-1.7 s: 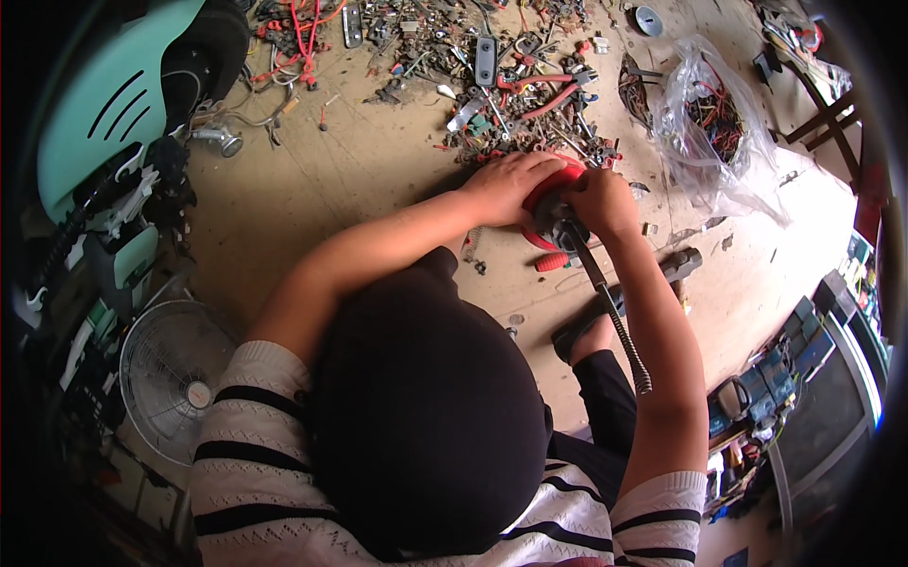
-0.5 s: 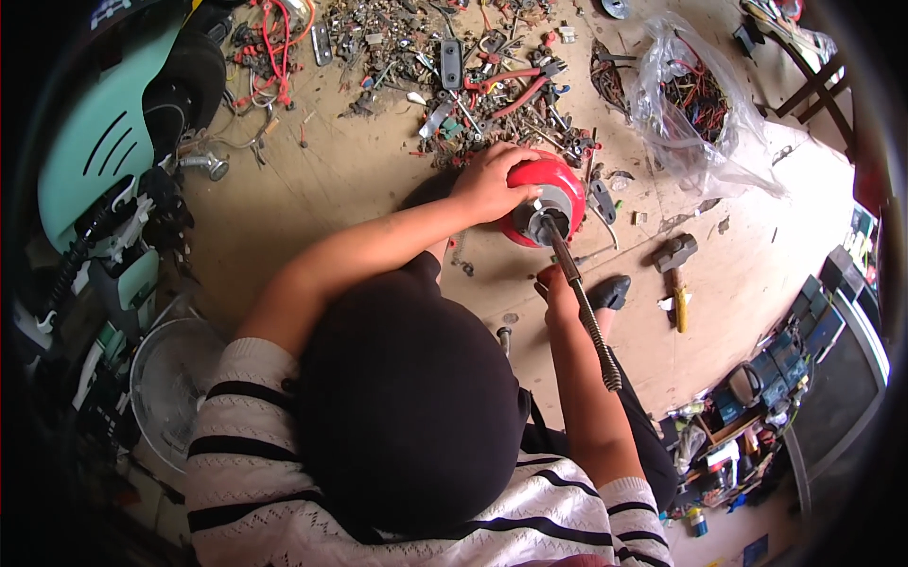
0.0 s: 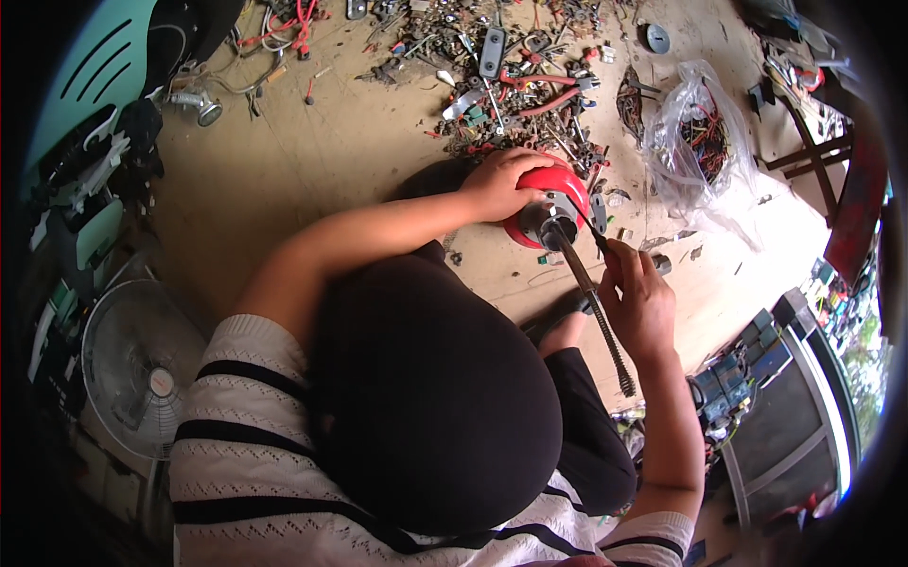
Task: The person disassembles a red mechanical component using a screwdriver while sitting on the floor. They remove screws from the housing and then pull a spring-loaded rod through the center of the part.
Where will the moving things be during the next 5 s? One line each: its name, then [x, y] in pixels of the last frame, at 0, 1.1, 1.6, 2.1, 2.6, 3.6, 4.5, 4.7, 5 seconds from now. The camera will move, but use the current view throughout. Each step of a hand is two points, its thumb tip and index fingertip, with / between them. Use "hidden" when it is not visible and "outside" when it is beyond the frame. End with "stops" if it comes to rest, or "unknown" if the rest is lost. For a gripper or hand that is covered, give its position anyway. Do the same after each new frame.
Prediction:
screwdriver: [596, 234] [579, 223] [567, 218] [564, 211] [569, 213] stops
right hand: [611, 269]/[614, 245] [605, 261]/[599, 232] [590, 253]/[590, 243] [582, 240]/[591, 228] [572, 241]/[585, 238] [585, 248]/[584, 230] [583, 247]/[592, 239] [573, 235]/[592, 233] [586, 246]/[599, 239]

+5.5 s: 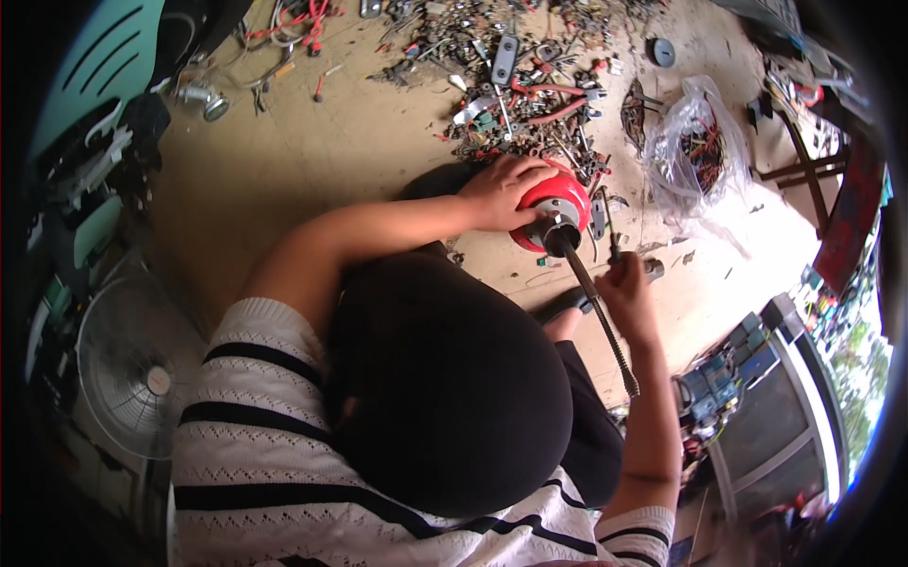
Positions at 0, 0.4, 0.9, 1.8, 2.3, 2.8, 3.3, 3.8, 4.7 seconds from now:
red drum housing with spring rod: [550, 211] [552, 210] [542, 248] [531, 279] [552, 281] [548, 287] stops
screwdriver: [613, 241] [591, 224] [554, 225] [573, 287] [593, 311] [580, 343] [576, 335] stops
left hand: [538, 214]/[555, 172] [502, 206]/[525, 174] [621, 178]/[627, 113] [515, 295]/[532, 225] [544, 302]/[570, 256] [539, 304]/[573, 264] [540, 304]/[574, 262] [539, 305]/[573, 262] [526, 310]/[573, 273]
right hand: [596, 270]/[610, 263] [543, 229]/[558, 227] [543, 255]/[550, 251] [556, 286]/[560, 277] [581, 311]/[577, 317] [579, 358]/[586, 348] [575, 349]/[581, 340] stops

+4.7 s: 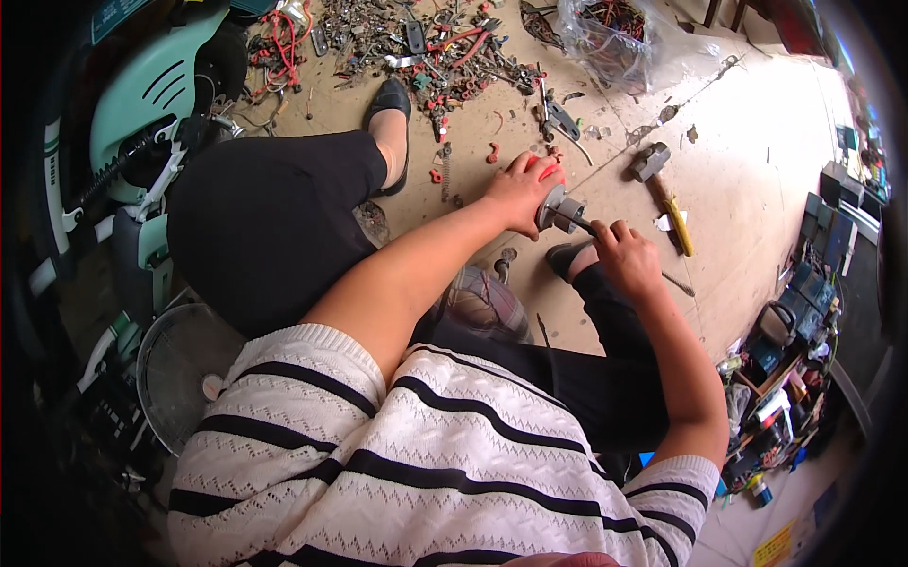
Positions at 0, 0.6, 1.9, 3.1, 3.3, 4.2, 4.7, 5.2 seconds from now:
screwdriver: [585, 225] [582, 233] [585, 223] [577, 220] [576, 221] [559, 213] [600, 224] [585, 198]
left hand: [535, 228]/[559, 173] [537, 225]/[558, 170] [538, 223]/[558, 167] [534, 221]/[553, 165] [534, 221]/[554, 166] [527, 222]/[550, 167] [565, 187]/[538, 144] [556, 155]/[531, 143]
right hand: [599, 243]/[598, 224] [593, 233]/[590, 242] [591, 235]/[603, 230] [575, 227]/[588, 227] [572, 226]/[577, 240] [566, 222]/[581, 221] [601, 233]/[612, 230] [590, 215]/[605, 212]

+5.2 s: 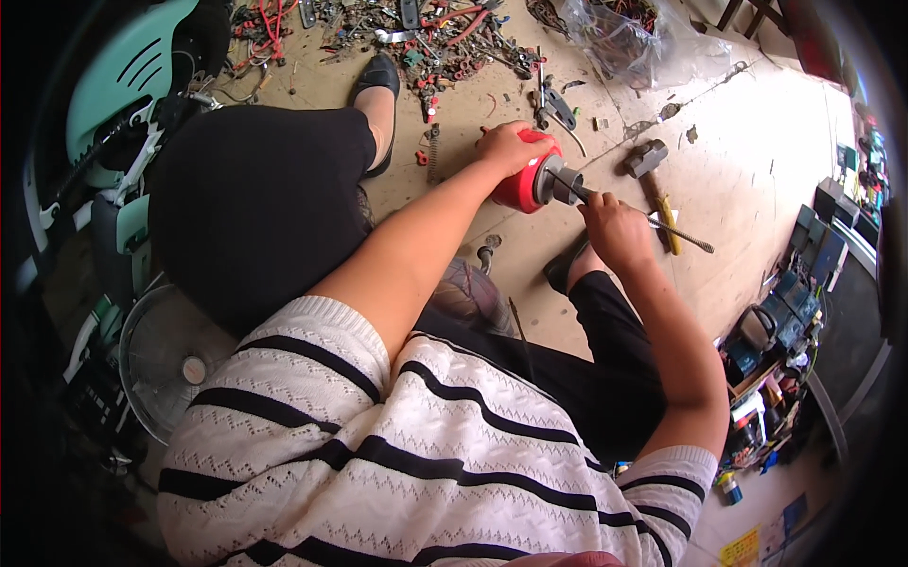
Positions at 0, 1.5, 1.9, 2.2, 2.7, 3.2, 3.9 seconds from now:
screwdriver: [579, 191] [552, 186] [509, 168] hidden hidden hidden hidden
left hand: [551, 144]/[526, 127] [541, 141]/[521, 128] [520, 126]/[506, 129] [500, 130]/[502, 132] [515, 186]/[488, 151] [501, 182]/[486, 147] [503, 183]/[481, 151]
right hand: [582, 210]/[598, 208] [567, 211]/[570, 205] [518, 190]/[524, 183] [502, 190]/[509, 181] [492, 190]/[497, 189] [508, 189]/[516, 187] [502, 193]/[507, 193]

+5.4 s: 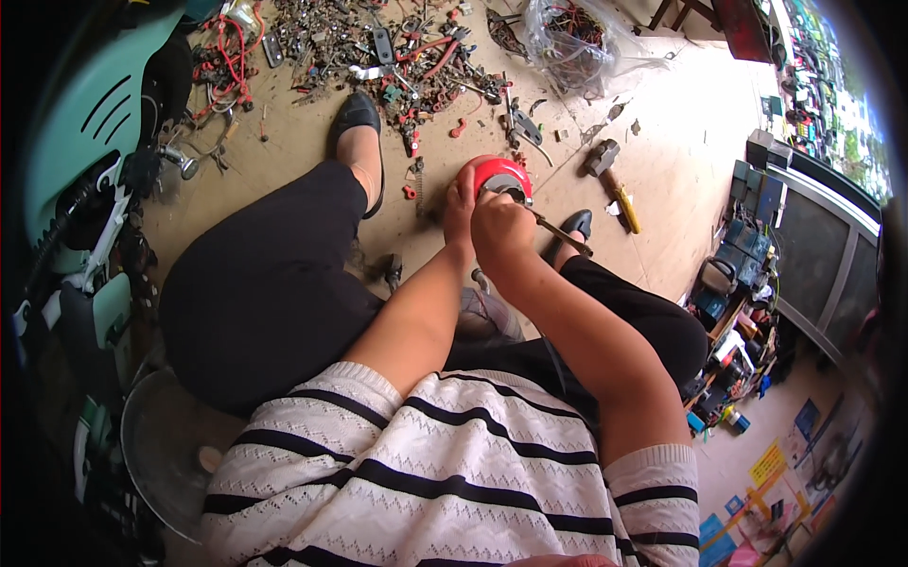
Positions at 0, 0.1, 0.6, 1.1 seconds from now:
screwdriver: [492, 196] [488, 213] [525, 239] [521, 237]
right hand: [486, 222]/[491, 212] [483, 243]/[492, 232] [530, 250]/[538, 254] [525, 248]/[535, 252]

